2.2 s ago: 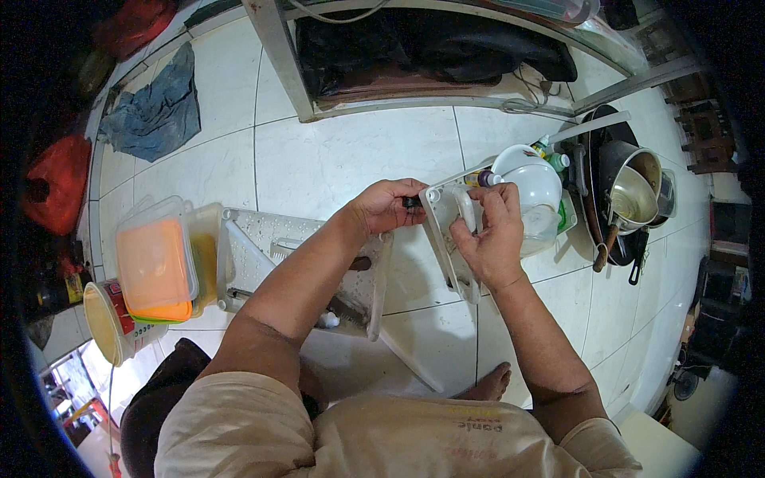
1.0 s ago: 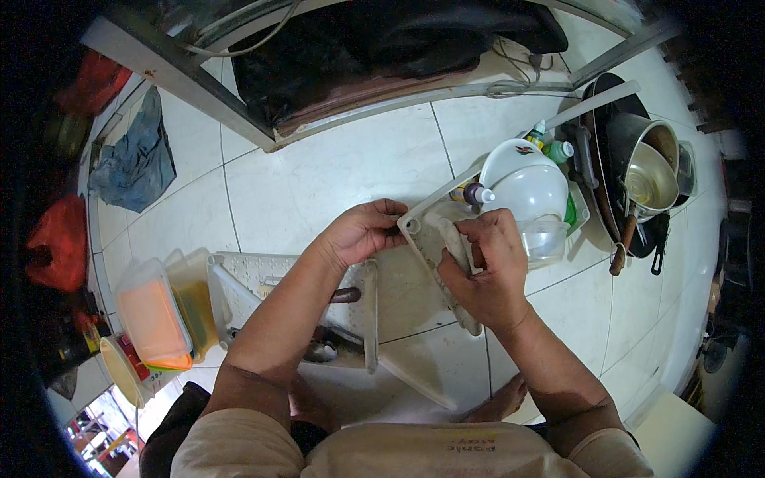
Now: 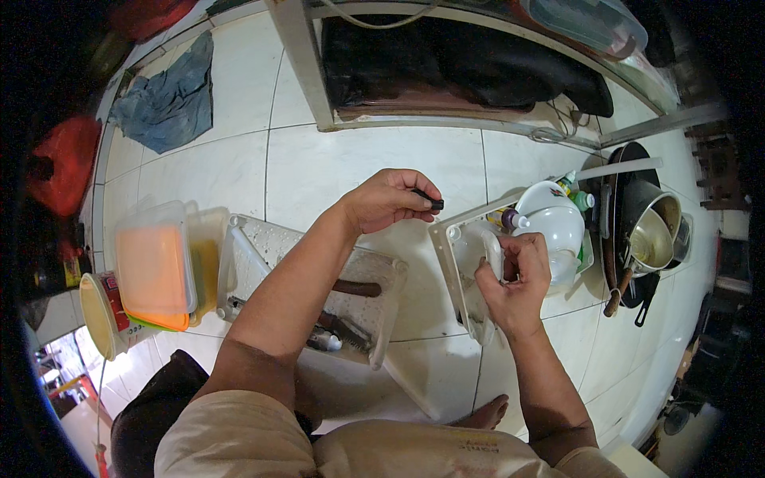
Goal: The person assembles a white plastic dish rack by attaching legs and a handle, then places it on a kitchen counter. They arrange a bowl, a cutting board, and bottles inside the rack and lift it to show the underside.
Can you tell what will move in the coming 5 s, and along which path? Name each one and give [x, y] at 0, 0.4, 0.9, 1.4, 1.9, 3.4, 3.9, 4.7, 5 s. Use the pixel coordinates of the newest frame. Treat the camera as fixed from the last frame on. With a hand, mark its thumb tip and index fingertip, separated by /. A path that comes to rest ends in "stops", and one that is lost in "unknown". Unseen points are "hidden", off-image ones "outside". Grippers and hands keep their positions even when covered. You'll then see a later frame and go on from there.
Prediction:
white plastic dish rack with dishes: [512, 253] [495, 260] [500, 261] [508, 258] [511, 257] [518, 254] [520, 253] [524, 252] [527, 255]
small black caster wheel: [430, 201] [416, 217] [420, 226] [423, 234] hidden hidden hidden hidden hidden
white plastic rack handle: [495, 265] [482, 269] [483, 269] [489, 269] [478, 266] [476, 268] [475, 264] [490, 267] [495, 270]
left hand: [425, 205]/[435, 198] [414, 224]/[426, 208] [425, 231]/[434, 220] [438, 227]/[444, 218] [447, 234]/[448, 223] [453, 208]/[455, 227] [461, 214]/[459, 231] [475, 218]/[467, 230] [479, 219]/[473, 228]
right hand: [488, 262]/[499, 245] [477, 269]/[487, 253] [476, 269]/[488, 251] [483, 267]/[493, 250] [471, 267]/[482, 247] [471, 261]/[478, 249] [469, 260]/[478, 248] [482, 263]/[496, 251] [484, 267]/[499, 255]

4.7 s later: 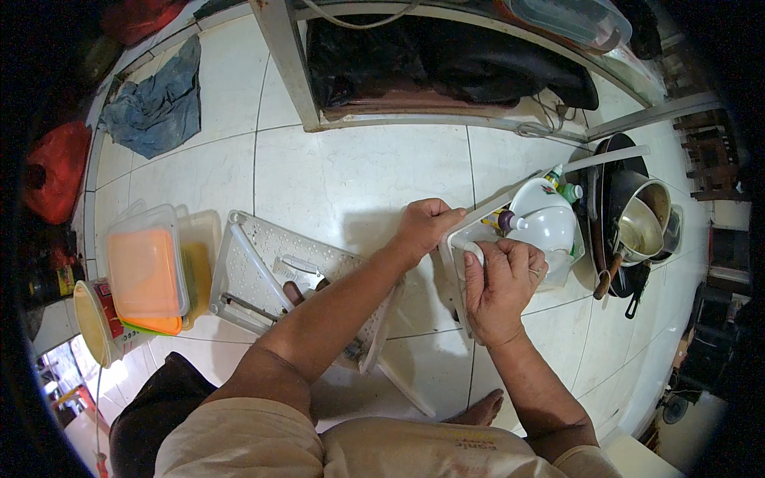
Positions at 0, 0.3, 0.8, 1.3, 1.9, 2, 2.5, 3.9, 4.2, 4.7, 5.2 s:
white plastic dish rack with dishes: [512, 245] [515, 248] [517, 242] [517, 241] [518, 242] [517, 243] [514, 244] [516, 247] [515, 245] [516, 244] [546, 250]
white plastic rack handle: [477, 261] [482, 264] [473, 262] [474, 262] [465, 259] [465, 260] [468, 259] [468, 269] [456, 262] [451, 260] [522, 287]
left hand: [461, 213]/[454, 226] [466, 214]/[459, 223] [463, 216]/[458, 225] [467, 219]/[461, 229] [462, 214]/[457, 226] [460, 215]/[456, 227] [460, 218]/[454, 232] [459, 233]/[461, 238] [460, 236]/[457, 246] [461, 230]/[457, 242] [485, 249]/[470, 252]
right hand: [469, 257]/[483, 245] [471, 261]/[485, 249] [467, 257]/[479, 245] [455, 266]/[469, 253] [457, 258]/[471, 247] [460, 256]/[475, 246] [461, 256]/[477, 247] [460, 266]/[475, 255] [455, 267]/[469, 253] [451, 267]/[461, 248] [533, 309]/[544, 289]

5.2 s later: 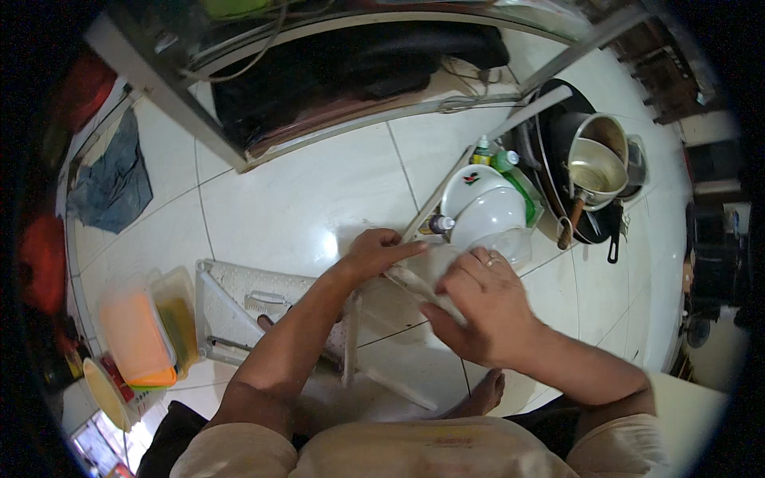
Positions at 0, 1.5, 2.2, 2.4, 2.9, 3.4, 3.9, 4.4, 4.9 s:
white plastic dish rack with dishes: [464, 239] [486, 252] [473, 253] [469, 254] [471, 264] [468, 264] [470, 255] [473, 235] [466, 194]
small black caster wheel: hidden [410, 281] [414, 266] [409, 269] [405, 232] [399, 228] [397, 222] hidden hidden
white plastic rack handle: [421, 290] [466, 318] [473, 336] [471, 338] [487, 353] [496, 354] [498, 346] [506, 326] [505, 285]
left hand: [409, 251]/[401, 256] [445, 235]/[437, 247] [447, 220]/[442, 240] [440, 216]/[446, 242] [406, 178]/[418, 194] [407, 169]/[412, 183] [429, 178]/[394, 163] [436, 173]/[404, 140] [430, 142]/[393, 113]
right hand: [440, 309]/[445, 288] [527, 233]/[509, 237] [515, 237]/[497, 239] [508, 238]/[492, 240] [509, 246]/[495, 246] [506, 238]/[492, 241] [503, 223]/[490, 232] [513, 189]/[488, 213] [507, 158]/[485, 183]

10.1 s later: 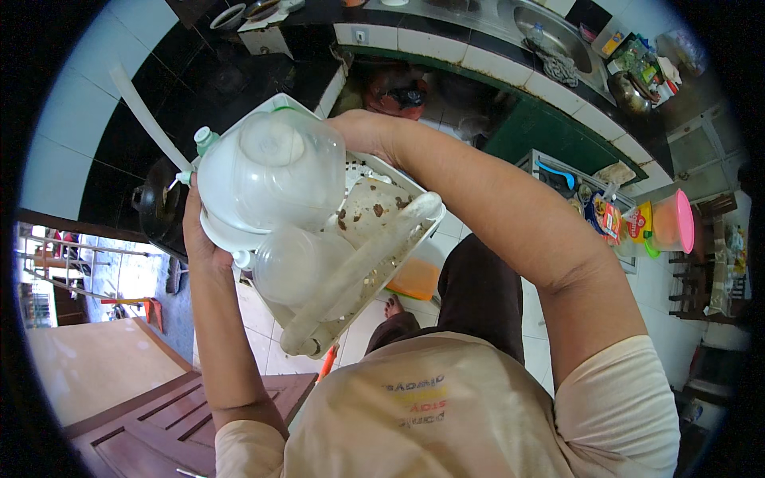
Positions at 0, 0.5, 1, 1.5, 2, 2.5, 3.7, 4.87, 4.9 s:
white plastic dish rack with dishes: [308, 221] [313, 168] [414, 24] outside outside outside outside outside outside
white plastic rack handle: [368, 265] [398, 213] [482, 54] [493, 19] [462, 3] outside outside outside outside
left hand: [197, 175]/[218, 161] [209, 146]/[217, 143] [336, 3]/[327, 14] outside outside outside outside outside outside
right hand: [297, 137]/[305, 152] [303, 89]/[311, 121] outside/[408, 12] outside outside outside outside outside outside

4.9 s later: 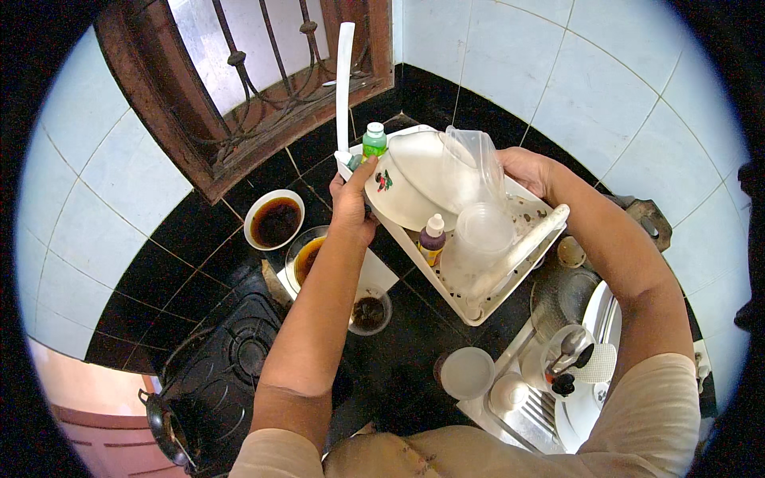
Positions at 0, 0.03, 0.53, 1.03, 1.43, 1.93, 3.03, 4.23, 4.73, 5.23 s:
white plastic dish rack with dishes: [448, 217] [448, 216] [435, 209] [436, 212] [435, 209] [430, 211] [417, 194] [392, 155] [391, 154] [385, 153]
small black caster wheel: hidden hidden hidden hidden hidden hidden hidden [388, 190] [388, 191] [405, 176]
white plastic rack handle: [526, 249] [525, 244] [498, 226] [489, 233] [487, 233] [483, 236] [482, 205] [442, 128] [438, 128] [431, 121]
left hand: [368, 157]/[375, 157] [369, 157]/[375, 157] [372, 166]/[348, 175] [380, 176]/[355, 184] [381, 179]/[352, 187] [373, 181]/[343, 185] [368, 187]/[338, 195] [371, 177]/[359, 195] [381, 174]/[374, 181] [402, 161]/[403, 163]
right hand: [472, 159]/[461, 177] [471, 159]/[461, 177] [457, 152]/[445, 170] [455, 152]/[442, 174] [464, 151]/[458, 183] [481, 215]/[504, 240] [461, 193]/[460, 203] [462, 113]/[447, 132] [467, 111]/[445, 133] [467, 107]/[443, 128]

